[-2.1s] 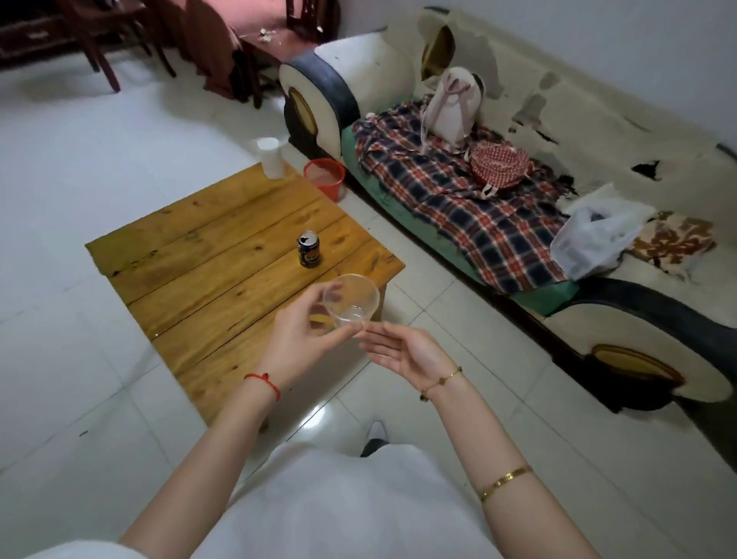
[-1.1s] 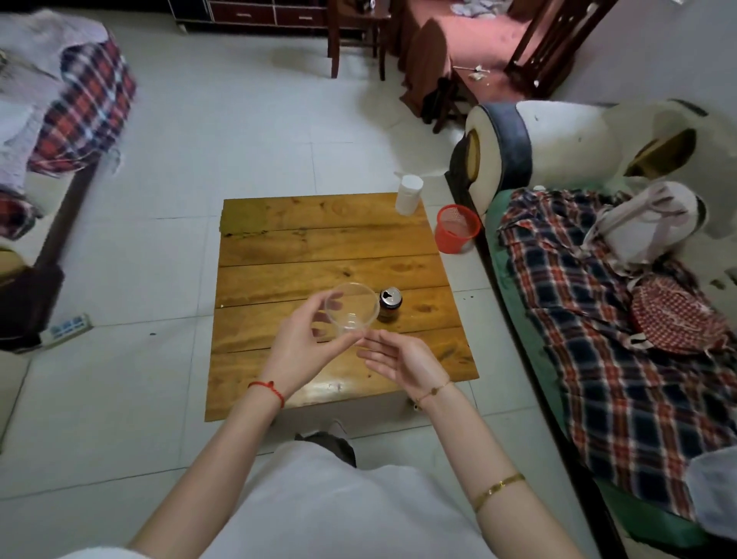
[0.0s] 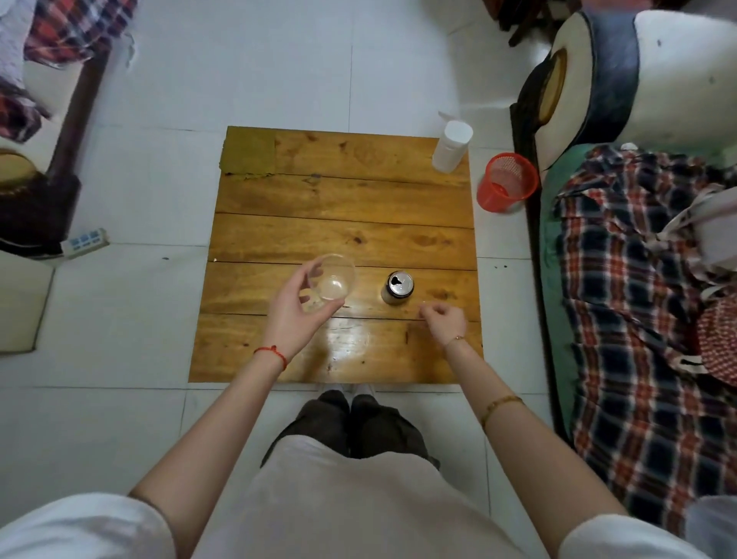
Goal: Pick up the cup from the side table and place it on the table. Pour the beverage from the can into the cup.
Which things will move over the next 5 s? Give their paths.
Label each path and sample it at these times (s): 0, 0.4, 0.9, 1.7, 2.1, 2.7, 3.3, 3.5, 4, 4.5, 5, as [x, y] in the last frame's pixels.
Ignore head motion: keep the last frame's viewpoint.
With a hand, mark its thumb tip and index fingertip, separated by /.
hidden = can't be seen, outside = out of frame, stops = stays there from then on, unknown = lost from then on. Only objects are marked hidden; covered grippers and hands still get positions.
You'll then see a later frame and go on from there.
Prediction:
clear plastic cup: [330, 280] [334, 288] [333, 295] [306, 269] [313, 265] [325, 216] [336, 201] [336, 197] [346, 187] [348, 177] [353, 176]
blue Pepsi can: [397, 288] [397, 288] [398, 287] [408, 257] [414, 229] [433, 162] [424, 131] [423, 126] [426, 107] [436, 97] [443, 97]
left hand: [344, 301]/[325, 258] [344, 305]/[327, 273] [343, 309]/[326, 282] [317, 295]/[299, 250] [324, 295]/[305, 242] [339, 250]/[319, 194] [352, 235]/[325, 178] [353, 231]/[327, 173] [362, 220]/[336, 165] [367, 209]/[337, 157] [370, 206]/[339, 156]
right hand: [424, 307]/[419, 312] [396, 311]/[417, 296] [380, 293]/[404, 283] [382, 276]/[415, 241] [387, 258]/[419, 201] [417, 214]/[436, 131] [423, 183]/[430, 88] [425, 175]/[431, 76] [430, 155]/[437, 52] [441, 145]/[448, 43] [449, 144]/[457, 42]

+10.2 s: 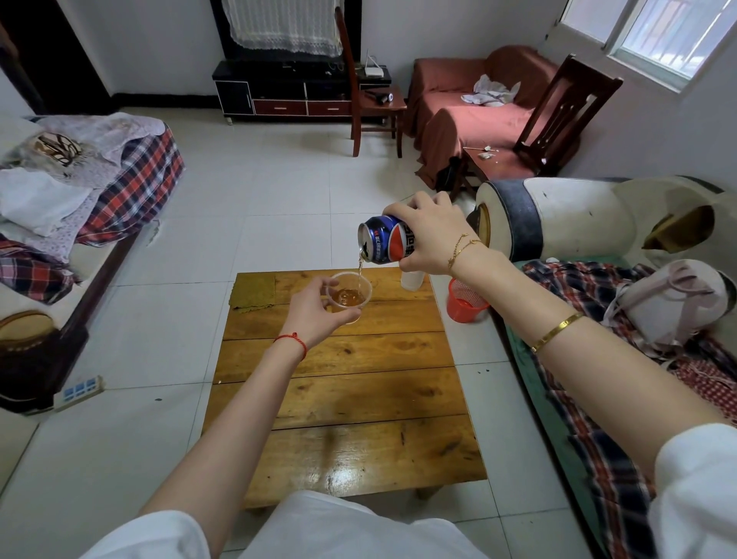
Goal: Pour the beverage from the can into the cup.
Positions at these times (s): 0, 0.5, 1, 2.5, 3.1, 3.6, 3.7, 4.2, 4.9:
clear plastic cup: [348, 294] [346, 293] [346, 293] [352, 292] [351, 293] [346, 296] [343, 299] [314, 331] [312, 367]
blue Pepsi can: [387, 239] [385, 240] [386, 240] [394, 241] [393, 243] [392, 250] [394, 257] [400, 305] [399, 340]
left hand: [361, 312]/[338, 281] [361, 311]/[337, 282] [360, 309]/[337, 281] [367, 307]/[344, 279] [366, 308]/[341, 280] [360, 310]/[337, 283] [357, 314]/[334, 288] [332, 342]/[306, 320] [328, 371]/[307, 354]
right hand: [398, 262]/[387, 211] [397, 262]/[386, 212] [397, 261]/[386, 212] [407, 262]/[393, 212] [404, 262]/[390, 212] [403, 269]/[391, 220] [404, 276]/[394, 229] [401, 328]/[404, 287] [382, 351]/[401, 332]

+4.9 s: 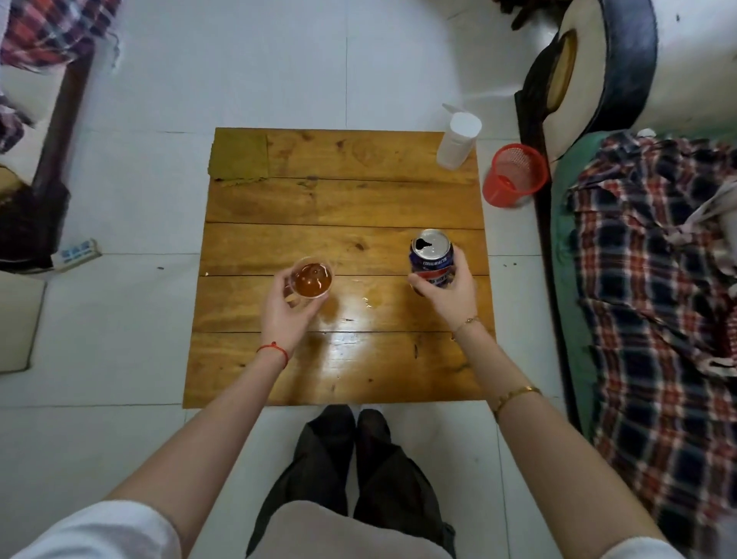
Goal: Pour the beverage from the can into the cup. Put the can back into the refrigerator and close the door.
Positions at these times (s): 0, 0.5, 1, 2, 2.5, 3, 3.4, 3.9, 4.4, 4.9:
clear plastic cup: [310, 280] [318, 290] [320, 296] [323, 291] [323, 291] [323, 291] [323, 291] [323, 291] hidden hidden
blue Pepsi can: [432, 259] [429, 278] [425, 289] [389, 307] [341, 331] [261, 491] outside outside outside hidden
left hand: [329, 295]/[302, 268] [335, 303]/[313, 279] [338, 308]/[316, 285] [359, 312]/[376, 320] [310, 337]/[336, 342] [232, 515]/[265, 492] outside outside outside unknown
right hand: [406, 276]/[435, 246] [407, 287]/[431, 267] [405, 299]/[429, 277] [359, 336]/[395, 289] [351, 368]/[359, 315] [294, 505]/[269, 460] outside outside unknown

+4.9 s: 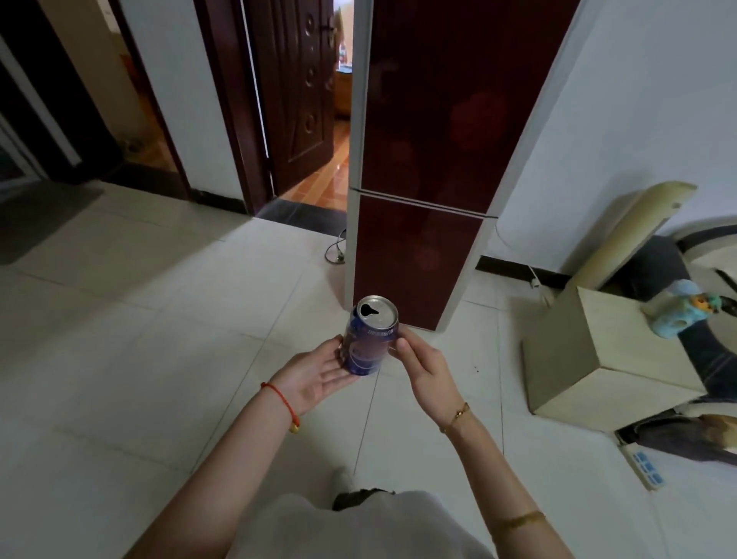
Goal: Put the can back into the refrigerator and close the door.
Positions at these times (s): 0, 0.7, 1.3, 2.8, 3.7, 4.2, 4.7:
blue Pepsi can: [370, 334] [338, 199] [299, 122] [312, 89] [307, 85] [328, 87] [367, 105]
maroon upper refrigerator door: [455, 101] [455, 101] [455, 101] [468, 50] [468, 64] [469, 94] [491, 129]
left hand: [346, 338]/[355, 353] [326, 206]/[330, 217] [302, 145]/[300, 133] [317, 112]/[312, 108] [313, 113]/[311, 100] [328, 114]/[334, 104] [361, 135]/[369, 120]
right hand: [395, 338]/[385, 323] [354, 202]/[352, 199] [314, 132]/[317, 128] [350, 80]/[354, 66] [344, 83]/[347, 80] [361, 103]/[358, 82] [402, 132]/[407, 96]

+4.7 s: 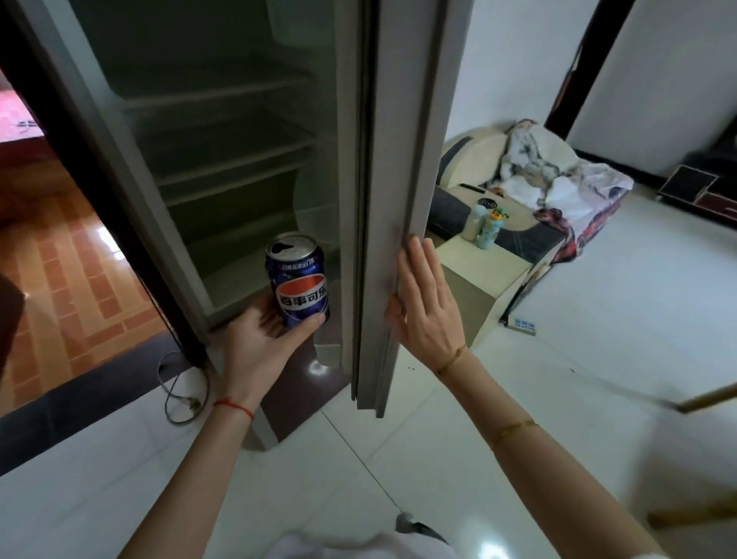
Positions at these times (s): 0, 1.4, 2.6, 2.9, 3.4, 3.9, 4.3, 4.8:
blue Pepsi can: [297, 280] [655, 144] [636, 106] [630, 111] [608, 124] [642, 133] stops
maroon upper refrigerator door: [386, 196] [467, 125] [459, 120] [459, 123] [459, 123] [462, 129] [462, 143] [460, 151]
left hand: [320, 325]/[297, 293] [571, 197]/[534, 172] [583, 159]/[564, 145] [578, 163]/[559, 150] [554, 173]/[545, 156] [554, 179]/[546, 155] [596, 233]/[593, 207] [586, 261]/[584, 229]
right hand: [396, 287]/[408, 248] [630, 183]/[652, 158] [635, 153]/[645, 137] [636, 154]/[644, 139] [641, 155]/[646, 140] [644, 165]/[649, 148] [651, 187]/[649, 168] [661, 205]/[636, 193]

